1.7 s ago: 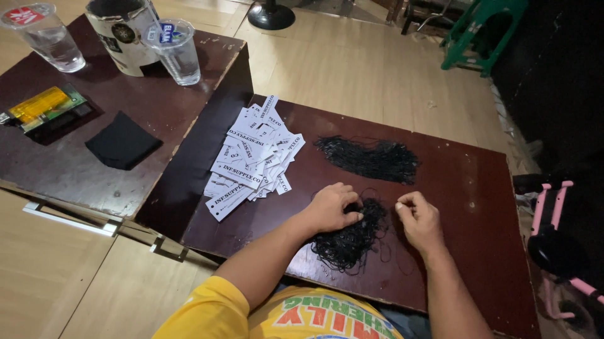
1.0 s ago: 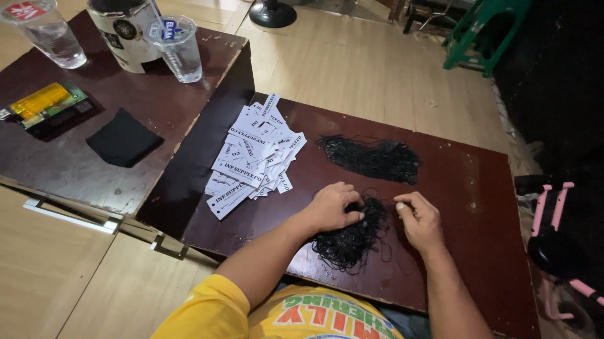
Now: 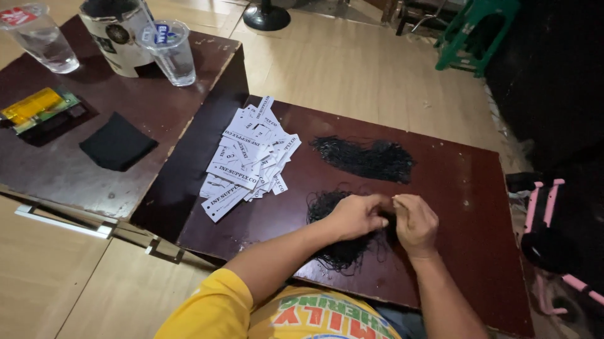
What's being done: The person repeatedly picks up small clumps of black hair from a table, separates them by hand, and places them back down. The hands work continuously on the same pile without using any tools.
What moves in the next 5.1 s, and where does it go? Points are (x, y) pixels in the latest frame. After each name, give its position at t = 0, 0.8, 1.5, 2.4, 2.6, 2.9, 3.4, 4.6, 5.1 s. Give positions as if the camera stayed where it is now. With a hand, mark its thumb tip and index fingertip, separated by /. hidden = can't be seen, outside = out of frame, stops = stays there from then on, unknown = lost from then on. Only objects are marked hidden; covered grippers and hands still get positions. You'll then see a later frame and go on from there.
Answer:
left hand: (387, 221)/(389, 205) (343, 181)/(341, 181) (377, 217)/(380, 207) (329, 173)/(327, 173) (347, 196)/(343, 196) (333, 178)/(333, 177) (330, 175)/(328, 176) (316, 165)/(318, 161) (323, 188)/(323, 183)
right hand: (397, 198)/(396, 198) (410, 195)/(409, 193) (392, 198)/(391, 197) (384, 203)/(380, 202) (388, 200)/(385, 199) (388, 199)/(380, 200) (377, 203)/(375, 203) (413, 192)/(411, 187) (404, 202)/(398, 196)

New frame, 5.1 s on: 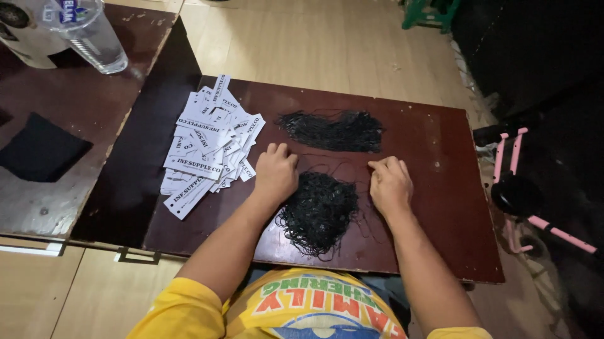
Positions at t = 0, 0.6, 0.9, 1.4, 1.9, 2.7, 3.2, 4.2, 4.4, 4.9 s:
left hand: (294, 169)/(293, 164) (300, 162)/(296, 143) (300, 162)/(296, 141) (299, 161)/(294, 134) (295, 157)/(288, 133) (344, 198)/(346, 185) (321, 172)/(324, 176) (293, 157)/(287, 156) stops
right hand: (377, 173)/(370, 166) (367, 170)/(373, 159) (365, 170)/(374, 157) (371, 169)/(376, 155) (356, 193)/(360, 189) (356, 177)/(354, 170) (391, 163)/(391, 160) (375, 168)/(377, 166) stops

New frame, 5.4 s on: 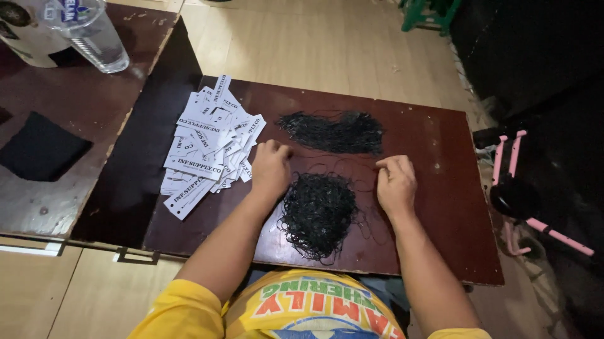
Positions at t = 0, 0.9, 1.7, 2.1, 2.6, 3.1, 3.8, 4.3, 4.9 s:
left hand: (286, 158)/(289, 155) (298, 162)/(294, 141) (338, 226)/(343, 186) (330, 183)/(328, 175) (317, 216)/(331, 192) (328, 191)/(319, 166) (363, 201)/(365, 193) (318, 164)/(316, 167) (308, 158)/(310, 167)
right hand: (384, 170)/(379, 167) (367, 172)/(366, 158) (385, 166)/(377, 159) (381, 169)/(375, 161) (374, 218)/(374, 208) (379, 202)/(383, 207) (360, 164)/(359, 157) (361, 172)/(359, 168) (355, 180)/(353, 177)

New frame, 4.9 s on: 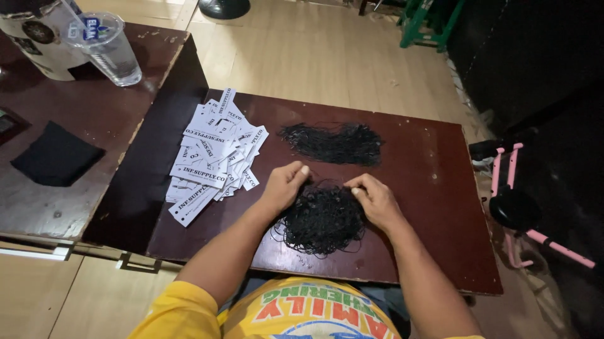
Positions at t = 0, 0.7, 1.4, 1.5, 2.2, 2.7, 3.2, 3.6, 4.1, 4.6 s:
left hand: (308, 168)/(310, 177) (318, 168)/(313, 146) (293, 163)/(295, 163) (296, 165)/(295, 165) (297, 162)/(292, 161) (338, 173)/(333, 172) (297, 165)/(293, 166) stops
right hand: (354, 190)/(351, 187) (355, 184)/(353, 181) (382, 174)/(380, 168) (377, 176)/(372, 173) (373, 174)/(371, 172) (344, 186)/(341, 182) (368, 178)/(364, 170) (368, 176)/(366, 169) (368, 179)/(370, 171) (367, 179)/(369, 176)

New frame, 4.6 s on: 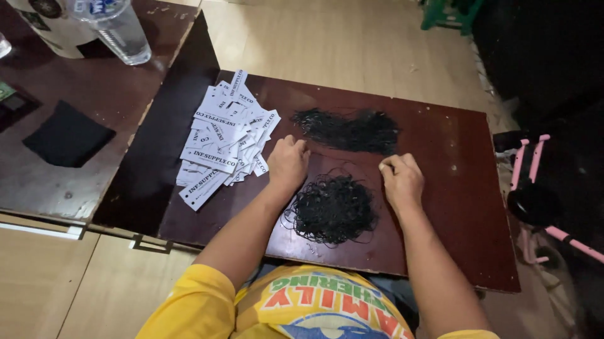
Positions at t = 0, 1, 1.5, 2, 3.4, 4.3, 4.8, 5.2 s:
left hand: (308, 155)/(302, 151) (305, 158)/(306, 153) (305, 161)/(304, 153) (309, 159)/(303, 142) (306, 151)/(304, 146) (344, 203)/(345, 178) (342, 181)/(337, 176) (330, 177)/(336, 169)
right hand: (382, 168)/(384, 165) (387, 168)/(383, 160) (387, 170)/(385, 162) (386, 170)/(388, 160) (381, 173)/(381, 172) (361, 194)/(357, 188) (359, 194)/(358, 189) (363, 190)/(360, 184)

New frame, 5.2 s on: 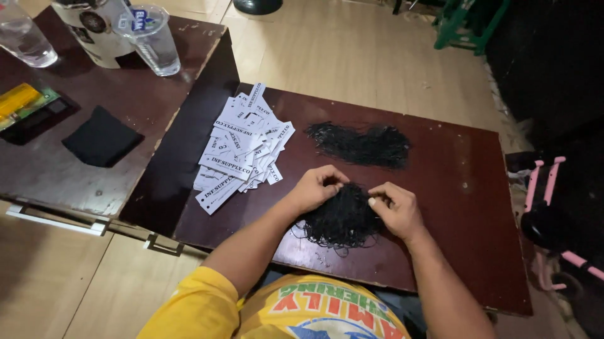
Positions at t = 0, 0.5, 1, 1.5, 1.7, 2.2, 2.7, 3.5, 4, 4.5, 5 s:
left hand: (340, 187)/(347, 179) (355, 204)/(348, 193) (359, 200)/(350, 198) (359, 201)/(349, 197) (360, 202)/(349, 200) (354, 198)/(346, 196) (369, 209)/(369, 170) (371, 209)/(372, 202) (323, 157)/(320, 156) (318, 167)/(310, 163) (308, 164)/(312, 164)
right hand: (372, 201)/(370, 195) (366, 198)/(362, 192) (358, 200)/(361, 193) (367, 196)/(365, 199) (376, 187)/(372, 185) (369, 198)/(368, 192) (370, 198)/(371, 196) (379, 188)/(377, 186) (400, 178)/(399, 173) (394, 183)/(393, 177) (406, 184)/(402, 177)

